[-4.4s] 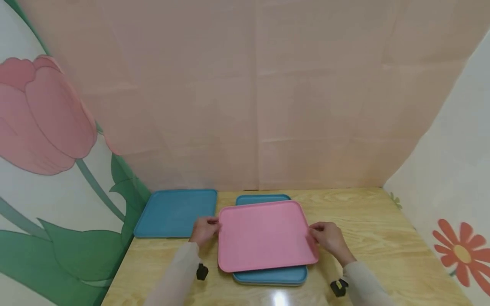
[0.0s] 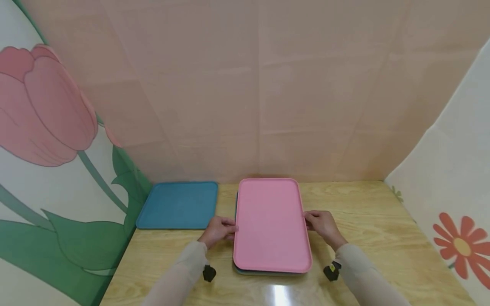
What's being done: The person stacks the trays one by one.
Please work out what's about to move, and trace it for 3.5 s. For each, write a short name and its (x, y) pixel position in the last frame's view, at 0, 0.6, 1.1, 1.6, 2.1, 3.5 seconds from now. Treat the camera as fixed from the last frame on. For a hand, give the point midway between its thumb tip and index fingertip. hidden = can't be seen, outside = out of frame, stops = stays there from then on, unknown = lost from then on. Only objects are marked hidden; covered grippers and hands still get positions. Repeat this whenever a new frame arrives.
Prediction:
left hand: (247, 227) (246, 229) (246, 230) (246, 230) (246, 229) (215, 223)
right hand: (313, 215) (311, 215) (310, 217) (309, 217) (308, 218) (276, 212)

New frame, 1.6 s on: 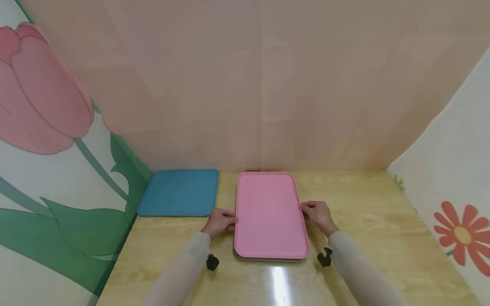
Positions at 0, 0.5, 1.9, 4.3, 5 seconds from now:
blue tray: (180, 193) (180, 193) (180, 193) (182, 201) (185, 204)
left hand: (247, 219) (246, 218) (215, 212) unknown
right hand: (310, 207) (309, 207) (276, 202) (225, 217) (229, 212)

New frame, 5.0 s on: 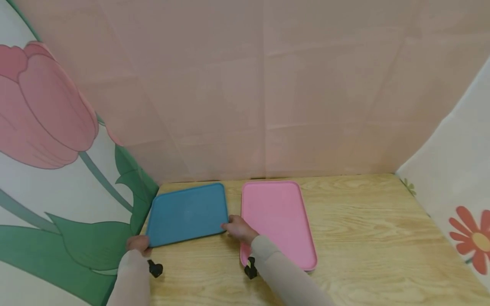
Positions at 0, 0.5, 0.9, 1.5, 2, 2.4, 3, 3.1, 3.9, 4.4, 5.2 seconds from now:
blue tray: (189, 214) (189, 210) (199, 202) (224, 198) (243, 198) (256, 200) (269, 205) (271, 206) (273, 209) (273, 209) (275, 214)
right hand: (234, 221) (236, 216) (247, 210) (276, 212) (299, 216) (312, 218) (327, 225) (330, 226) (327, 200) (310, 185) (310, 189)

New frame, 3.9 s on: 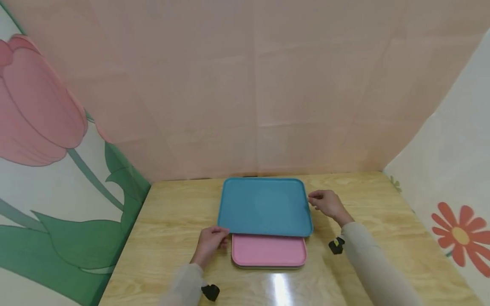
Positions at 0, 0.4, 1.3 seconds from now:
left hand: (237, 231) (266, 240) (265, 235)
right hand: (318, 198) (301, 183) (301, 186)

